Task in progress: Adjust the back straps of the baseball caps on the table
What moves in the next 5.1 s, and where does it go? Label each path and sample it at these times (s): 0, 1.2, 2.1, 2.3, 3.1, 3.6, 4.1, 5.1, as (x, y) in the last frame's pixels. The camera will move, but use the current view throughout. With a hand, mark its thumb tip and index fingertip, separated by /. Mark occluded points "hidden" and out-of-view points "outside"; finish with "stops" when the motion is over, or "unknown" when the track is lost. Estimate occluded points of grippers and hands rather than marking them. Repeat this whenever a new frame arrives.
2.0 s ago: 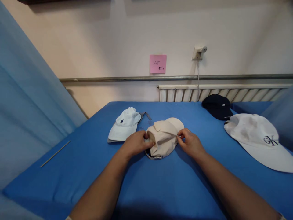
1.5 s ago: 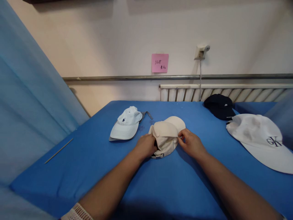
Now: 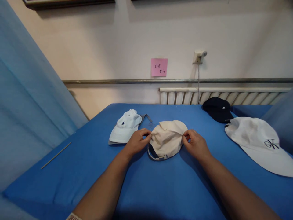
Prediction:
beige baseball cap: (167, 139) (173, 140) (170, 138) (171, 140) (172, 141) (169, 142) (162, 139) (162, 136)
left hand: (151, 136)/(153, 137) (161, 140)/(159, 135) (155, 136)/(155, 134) (156, 136)/(155, 136) (162, 141)/(161, 135) (154, 135)/(155, 136) (145, 130)/(146, 131) (145, 129)/(145, 131)
right hand: (184, 137)/(184, 137) (178, 141)/(181, 148) (179, 143)/(182, 148) (179, 145)/(182, 150) (175, 147)/(177, 152) (174, 148)/(176, 152) (184, 131)/(185, 131) (186, 127)/(182, 132)

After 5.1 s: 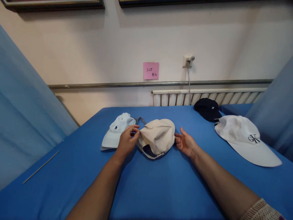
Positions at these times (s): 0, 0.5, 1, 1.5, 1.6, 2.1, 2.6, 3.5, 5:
beige baseball cap: (157, 138) (162, 140) (163, 143) (165, 145) (165, 146) (167, 139) (167, 135) (165, 131) (156, 128)
left hand: (139, 132)/(139, 134) (144, 136)/(144, 139) (142, 135)/(141, 138) (144, 137)/(143, 139) (145, 138)/(143, 140) (145, 141)/(146, 136) (144, 137)/(145, 136) (143, 133)/(140, 131) (140, 135)/(139, 132)
right hand: (179, 128)/(176, 133) (180, 129)/(179, 134) (190, 125)/(183, 131) (185, 132)/(182, 129) (185, 132)/(182, 130) (186, 133)/(182, 131) (187, 133)/(183, 129) (187, 133)/(184, 129) (176, 139)/(176, 136)

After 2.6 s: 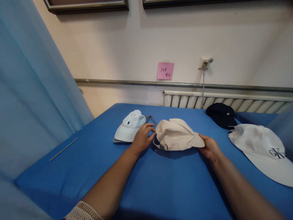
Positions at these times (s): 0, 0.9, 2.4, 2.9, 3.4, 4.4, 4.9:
beige baseball cap: (178, 135) (176, 131) (167, 127) (186, 112) (201, 111) (199, 114) (199, 114)
left hand: (155, 134)/(156, 133) (154, 129)/(151, 128) (151, 131)/(149, 129) (160, 135)/(159, 133) (162, 136)/(160, 134) (143, 127)/(142, 123) (132, 124)/(120, 122)
right hand: (198, 136)/(194, 132) (197, 135)/(194, 131) (186, 140)/(186, 137) (198, 125)/(201, 124) (202, 121)/(207, 121) unknown

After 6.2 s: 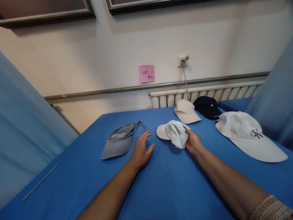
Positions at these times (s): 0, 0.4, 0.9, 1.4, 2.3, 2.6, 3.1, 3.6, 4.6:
light blue baseball cap: (174, 133) (168, 136) (166, 139) (163, 135) (164, 135) (162, 135) (161, 134) (158, 134) (155, 134)
left hand: (154, 145)/(153, 134) (158, 142)/(161, 134) (146, 140)/(152, 135) (157, 145)/(158, 141) (155, 140)/(155, 142) (149, 138)/(149, 140) (156, 148)/(158, 146) (162, 160)/(165, 159) (161, 152)/(162, 153)
right hand: (184, 128)/(181, 127) (177, 130)/(174, 130) (180, 132)/(181, 130) (170, 140)/(172, 142) (174, 134)/(178, 140) (174, 138)/(175, 138) (175, 156)/(170, 155) (170, 152)/(170, 152) (168, 148)/(168, 146)

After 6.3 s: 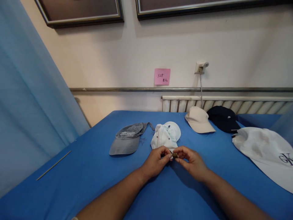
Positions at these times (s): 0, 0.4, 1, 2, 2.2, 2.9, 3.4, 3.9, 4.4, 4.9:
left hand: (173, 155)/(171, 159) (172, 158)/(174, 155) (171, 157)/(172, 154) (169, 159)/(170, 156) (168, 155)/(169, 152) (172, 155)/(170, 154) (169, 151)/(167, 149) (170, 153)/(169, 151) (170, 154)/(169, 152) (170, 153)/(171, 153)
right hand: (175, 159)/(173, 154) (177, 158)/(174, 155) (176, 158)/(175, 156) (180, 149)/(180, 147) (182, 145)/(183, 145) (178, 150)/(179, 154) (178, 148)/(175, 151) (176, 156)/(174, 146) (174, 155)/(173, 148) (174, 153)/(172, 152)

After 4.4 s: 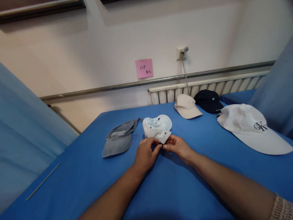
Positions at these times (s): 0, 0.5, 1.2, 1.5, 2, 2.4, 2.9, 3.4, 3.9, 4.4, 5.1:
left hand: (160, 146)/(159, 145) (160, 145)/(161, 145) (161, 145)/(161, 145) (162, 145)/(162, 144) (161, 146)/(161, 145) (161, 145)/(162, 143) (163, 145)/(161, 139) (162, 147)/(164, 142) (164, 148)/(166, 142) (163, 147)/(165, 142) (163, 142)/(164, 144)
right hand: (163, 147)/(163, 140) (162, 144)/(162, 144) (162, 145)/(162, 145) (161, 145)/(163, 145) (161, 144)/(163, 145) (162, 143)/(162, 144) (164, 149)/(164, 152) (168, 137)/(167, 138) (167, 141)/(164, 134) (165, 142)/(166, 142) (166, 139)/(170, 139)

